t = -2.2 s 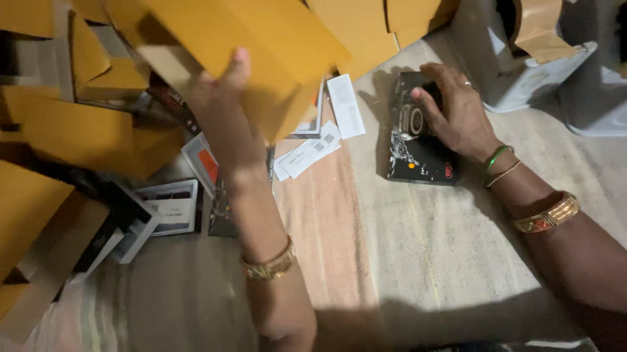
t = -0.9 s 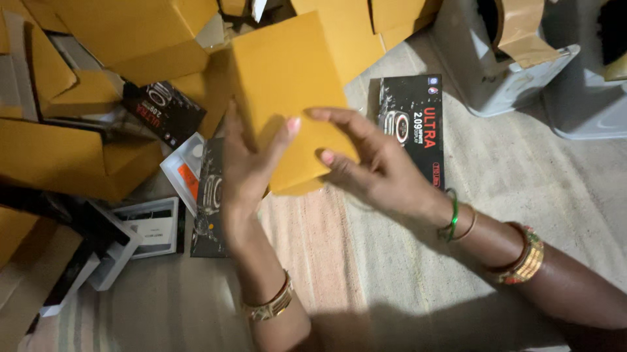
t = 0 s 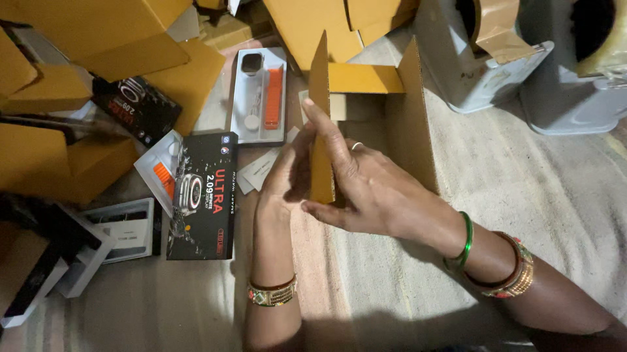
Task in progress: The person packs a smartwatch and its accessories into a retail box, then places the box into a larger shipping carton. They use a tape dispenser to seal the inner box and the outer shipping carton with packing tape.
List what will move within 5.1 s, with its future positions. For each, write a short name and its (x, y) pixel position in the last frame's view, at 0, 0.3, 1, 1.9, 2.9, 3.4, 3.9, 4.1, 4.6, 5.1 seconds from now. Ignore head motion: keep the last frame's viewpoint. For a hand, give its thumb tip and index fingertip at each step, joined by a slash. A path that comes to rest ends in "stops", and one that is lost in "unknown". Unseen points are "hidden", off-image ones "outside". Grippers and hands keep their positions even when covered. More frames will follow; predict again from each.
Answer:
yellow cardboard shipping carton: (370, 132) (332, 140) (316, 159) (320, 184) (346, 192) (348, 193) (344, 190) (347, 184) (325, 200) (331, 187)
white foam sheet: hidden hidden hidden hidden hidden hidden hidden (358, 49) (359, 179) (324, 189)
left hand: (293, 128)/(327, 124) (252, 126)/(255, 119) (250, 146)/(252, 142) (250, 153)/(271, 125) (309, 197)/(299, 132) (305, 193)/(298, 132) (286, 180)/(295, 132) (282, 167)/(287, 137) (231, 121)/(300, 128) (243, 128)/(302, 132)
right hand: (306, 201)/(314, 93) (323, 223)/(293, 134) (312, 221)/(310, 193) (348, 221)/(359, 217) (325, 53)/(323, 28) unknown

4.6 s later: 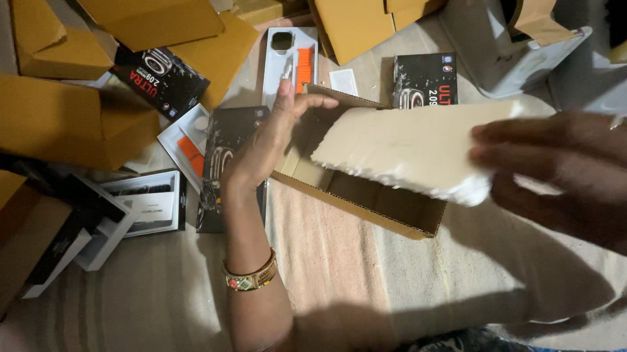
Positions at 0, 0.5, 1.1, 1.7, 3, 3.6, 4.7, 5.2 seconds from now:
yellow cardboard shipping carton: (361, 176) (370, 163) (374, 163) (367, 165) (373, 180) (381, 182) (399, 176) (401, 175)
black ULTRA smartwatch retail box: (426, 90) (426, 90) (426, 90) (426, 90) (366, 90) (377, 145) (347, 164) (341, 153)
white foam sheet: (411, 149) (359, 166) (354, 171) (361, 171) (361, 171) hidden hidden hidden
left hand: (279, 88)/(334, 106) (293, 94)/(337, 109) (303, 99)/(336, 110) (303, 99)/(329, 112) (304, 112)/(314, 97) (291, 86)/(325, 98) (320, 143)/(337, 112) (315, 137)/(331, 113)
right hand: (486, 190)/(476, 151) (433, 186)/(402, 182) (398, 181)/(359, 179) (442, 88)/(448, 75) (402, 105)/(404, 58) (395, 135)/(370, 98) (368, 184)/(326, 172) (347, 195)/(356, 196)

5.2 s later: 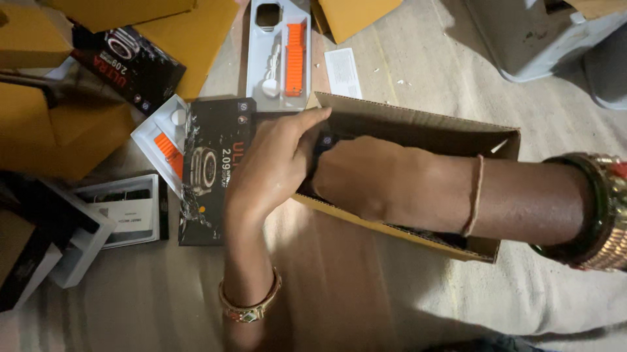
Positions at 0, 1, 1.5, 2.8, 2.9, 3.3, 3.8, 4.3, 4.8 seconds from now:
yellow cardboard shipping carton: (407, 176) (397, 170) (394, 172) (404, 177) (406, 176) (405, 176) (405, 177) (394, 174) (398, 173)
black ULTRA smartwatch retail box: (338, 156) (413, 179) stops
left hand: (309, 133)/(327, 104) (319, 122)/(313, 99) (320, 133)/(310, 107) (333, 191)/(329, 126) (341, 204)/(347, 124) (346, 196)/(351, 159) (362, 207)/(365, 119) (363, 223)/(373, 102) (341, 197)/(338, 102)
right hand: (346, 198)/(356, 197) (434, 114)/(425, 93) (434, 117)/(433, 105) (402, 190)/(398, 110) (393, 223)/(390, 117) (438, 179)/(417, 140) (530, 193)/(497, 150) (469, 187)/(444, 54) (413, 151)/(416, 89)

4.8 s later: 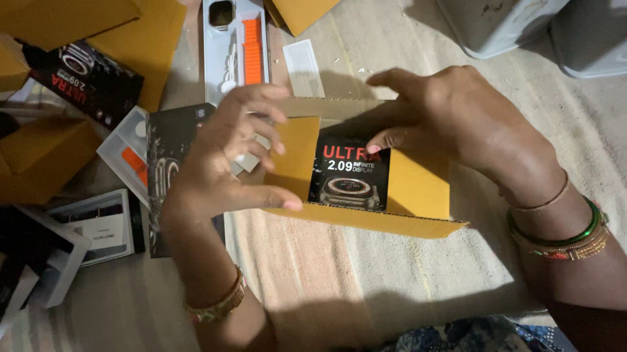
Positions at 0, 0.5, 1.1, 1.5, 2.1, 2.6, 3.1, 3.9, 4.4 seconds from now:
yellow cardboard shipping carton: (361, 166) (362, 169) (356, 178) (354, 178) (366, 175) (413, 113) (415, 109) (414, 106) (410, 107)
left hand: (301, 198)/(288, 101) (307, 181)/(276, 114) (317, 172)/(284, 111) (318, 175)/(283, 102) (317, 152)/(300, 85) (346, 108)/(319, 69) (338, 104)/(314, 71) (356, 131)/(324, 82) (350, 127)/(320, 88)
right hand: (378, 142)/(374, 77) (402, 134)/(396, 94) (408, 256)/(373, 149) (412, 245)/(367, 149) (416, 230)/(384, 143) (452, 113)/(470, 19) (475, 62)/(458, 32) (454, 81)/(449, 57) (431, 95)/(435, 57)

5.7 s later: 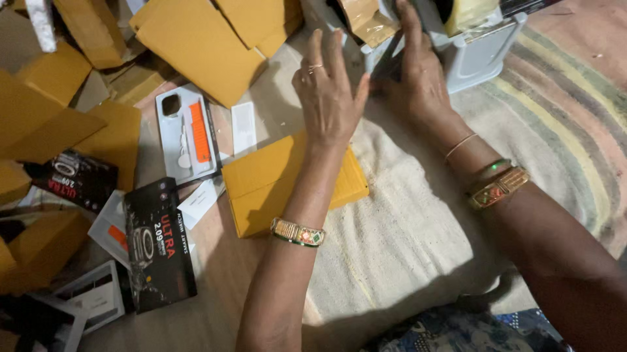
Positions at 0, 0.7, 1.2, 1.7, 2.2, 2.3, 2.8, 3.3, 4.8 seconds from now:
yellow cardboard shipping carton: (294, 183) (294, 183) (294, 183) (294, 183) (294, 183) (294, 183) (294, 180) (302, 177) (301, 171)
strip of brown packing tape: (367, 22) (376, 35) (381, 44) (388, 61) (381, 80) (329, 88) (292, 120) (314, 113) (317, 163)
left hand: (367, 75)/(334, 29) (352, 76)/outside (368, 68)/(337, 4) (371, 76)/(351, 16) (320, 42)/(298, 19) (291, 47)/(276, 30) (327, 200)/(284, 132) (355, 213)/(295, 140) (291, 172)/(289, 166)

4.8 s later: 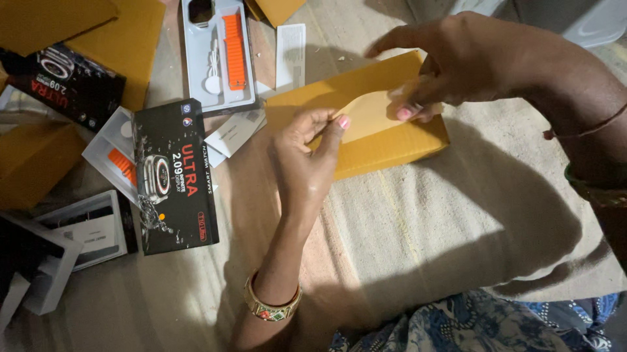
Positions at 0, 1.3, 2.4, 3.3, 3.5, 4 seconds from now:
strip of brown packing tape: (372, 113) (380, 105) (388, 100) (376, 104) (376, 104) hidden
left hand: (341, 120)/(339, 112) (342, 116)/(337, 110) (323, 132)/(331, 110) (290, 117)/(293, 94) (299, 118)/(299, 96) (381, 147)/(359, 97)
right hand: (394, 116)/(384, 66) (400, 102)/(425, 36) (351, 156)/(351, 107) (319, 174)/(310, 127) (354, 144)/(355, 95) (376, 139)/(379, 85)

